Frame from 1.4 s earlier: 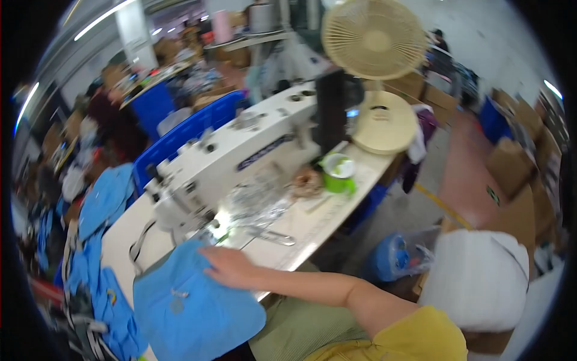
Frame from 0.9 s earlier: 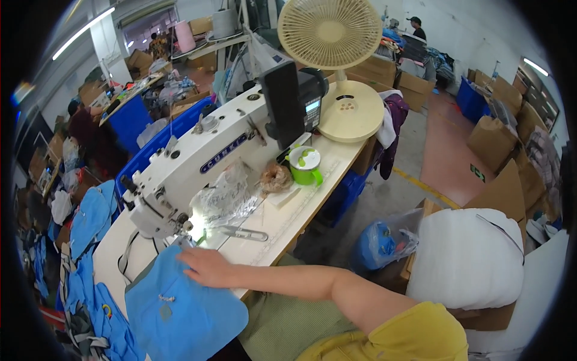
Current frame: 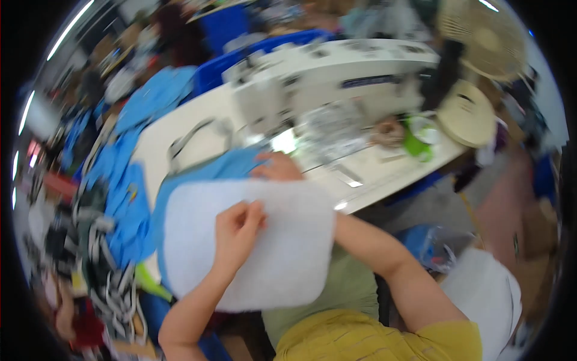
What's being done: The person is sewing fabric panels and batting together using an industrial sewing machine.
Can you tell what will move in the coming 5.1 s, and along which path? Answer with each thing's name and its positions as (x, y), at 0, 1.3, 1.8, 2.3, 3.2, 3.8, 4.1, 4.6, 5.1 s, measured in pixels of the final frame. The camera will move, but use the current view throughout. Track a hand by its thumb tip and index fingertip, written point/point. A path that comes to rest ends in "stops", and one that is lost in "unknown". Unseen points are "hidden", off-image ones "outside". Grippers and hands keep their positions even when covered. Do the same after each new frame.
blue fabric panel with zipper: (216, 170) (246, 212) (197, 202) (182, 221) (187, 203) (235, 207) (270, 213) (314, 270) (286, 253)
white batting sheet: (250, 242) (181, 197) hidden hidden (233, 225) (201, 241) (207, 203) (235, 198) (203, 187)
left hand: (259, 205)/(259, 218) (113, 270)/(112, 258) unknown
right hand: (259, 186)/(254, 177) (248, 154)/(247, 167) (256, 170)/(252, 160) (239, 180)/(239, 166) (230, 182)/(234, 185) (266, 196)/(271, 190) (340, 204)/(342, 202) (240, 224)/(231, 198) (243, 201)/(247, 189)

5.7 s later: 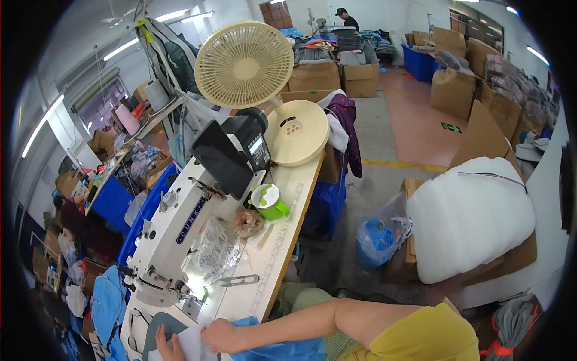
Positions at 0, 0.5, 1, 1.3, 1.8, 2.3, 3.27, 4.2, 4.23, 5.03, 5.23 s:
blue fabric panel with zipper: (275, 349) (288, 353) (274, 359) outside outside (280, 360) outside (257, 340) (263, 336) (275, 337) (267, 340)
white batting sheet: (189, 347) outside outside (219, 358) (227, 359) outside (247, 358) (218, 354) (218, 353) outside outside
left hand: (176, 337)/(168, 333) (184, 331)/(169, 320) outside (165, 321)/(158, 310) (180, 340)/(166, 331) outside (170, 333)/(157, 334) outside outside outside/(165, 352) (219, 334)/(197, 323)
right hand: (216, 350)/(211, 336) (229, 353)/(234, 344) (230, 349)/(233, 342) (224, 357)/(217, 348) (227, 344)/(218, 340) outside/(227, 356) outside/(240, 359) (193, 323)/(197, 322) (196, 322)/(199, 319) (226, 325)/(232, 320) (232, 326)/(239, 321)

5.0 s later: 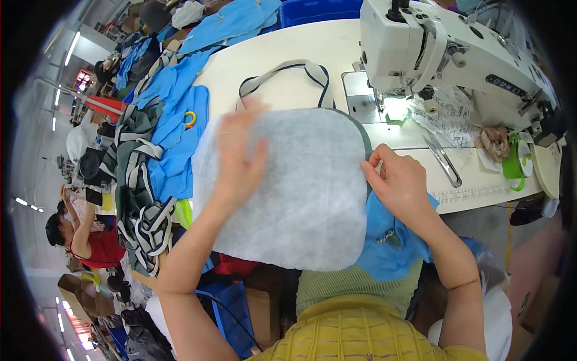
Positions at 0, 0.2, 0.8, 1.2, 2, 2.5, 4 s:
blue fabric panel with zipper: (392, 242) (388, 238) (363, 268) (274, 196) (264, 184) (266, 184) (284, 190)
white batting sheet: (284, 188) (284, 183) (304, 135) stops
left hand: (263, 147)/(258, 113) (339, 160)/(332, 124) (335, 258)/(369, 216) (205, 148)/(214, 151) (262, 127)/(274, 97) (255, 123)/(267, 117) (324, 124)/(321, 114)
right hand: (364, 166)/(375, 170) (371, 177)/(381, 181) (402, 140)/(353, 140) (379, 102)/(374, 96) (343, 213)/(353, 171) (328, 224)/(348, 176) (362, 211)/(358, 193)

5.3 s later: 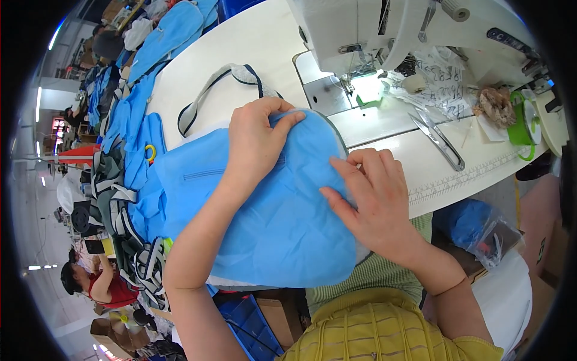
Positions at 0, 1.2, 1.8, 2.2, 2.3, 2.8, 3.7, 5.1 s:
blue fabric panel with zipper: (261, 203) (268, 207) (270, 206) (277, 196) (278, 192) (273, 171) (282, 163) (259, 165)
white batting sheet: (341, 153) (364, 237) (366, 235) (380, 224) (382, 220) (380, 212) (357, 228) (339, 197)
grey-green fabric panel with strap: (336, 135) (349, 136) (383, 260) (393, 252) (394, 249) (381, 241) (213, 61) (352, 269)
left hand: (299, 117)/(290, 116) (291, 117)/(288, 113) (306, 109)/(300, 113) (320, 100)/(312, 97) (325, 99)/(317, 96) (335, 90)/(328, 79) (309, 92)/(302, 79) (324, 174)/(329, 171)
right hand: (332, 195)/(338, 166) (329, 158)/(344, 144) (323, 121)/(336, 119) (345, 130)/(349, 118) (350, 128)/(347, 116) (357, 118)/(350, 108) (333, 121)/(333, 120) (361, 216)/(360, 199)

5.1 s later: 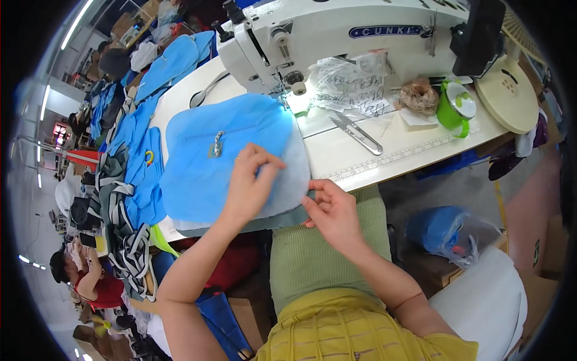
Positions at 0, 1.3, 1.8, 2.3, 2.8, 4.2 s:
blue fabric panel with zipper: (225, 158) (225, 161) (236, 170) (240, 179) (233, 180) (225, 166)
white batting sheet: (284, 185) (284, 183) (311, 173) (319, 149) (196, 242) (279, 205)
grey-green fabric panel with strap: (275, 219) (311, 199) (231, 231) (219, 106) (205, 106) (217, 99)
left hand: (272, 168)/(276, 165) (250, 180)/(266, 175) (271, 127)/(265, 104) (231, 193)/(221, 174) (182, 202)/(176, 196) (251, 197)/(248, 196)
right hand: (302, 200)/(303, 188) (295, 217)/(299, 220) (308, 215)/(309, 217) (319, 212)/(327, 211) (330, 197)/(343, 200) (312, 214)/(310, 209)

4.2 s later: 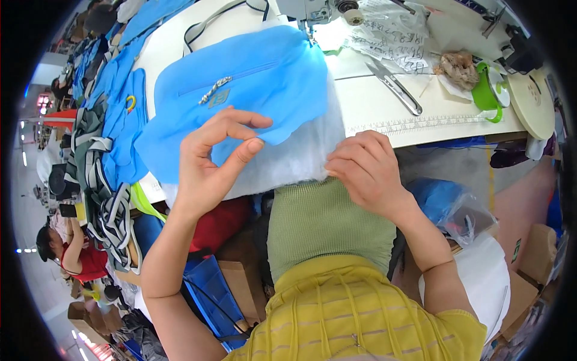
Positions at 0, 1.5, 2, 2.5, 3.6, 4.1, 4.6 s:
blue fabric panel with zipper: (230, 104) (233, 138) (230, 141) (223, 131) (229, 136) (232, 133) (235, 140)
white batting sheet: (293, 158) (326, 169) (324, 173) (277, 111) (313, 167) (317, 164) (322, 165)
grey-green fabric panel with strap: (225, 23) (209, 61) (207, 64) (244, 25) (244, 25) (206, 64) (245, 63)
left hand: (263, 146)/(259, 145) (293, 90)/(291, 68) (287, 83)/(286, 74) (205, 32)/(214, 31) (288, 85)/(288, 66) (277, 70)/(272, 62) (287, 88)/(287, 79)
right hand: (332, 172)/(332, 166) (320, 107)/(318, 92) (326, 94)/(331, 99) (299, 190)/(290, 169) (320, 104)/(318, 92) (316, 99)/(315, 83) (317, 76)/(319, 73)

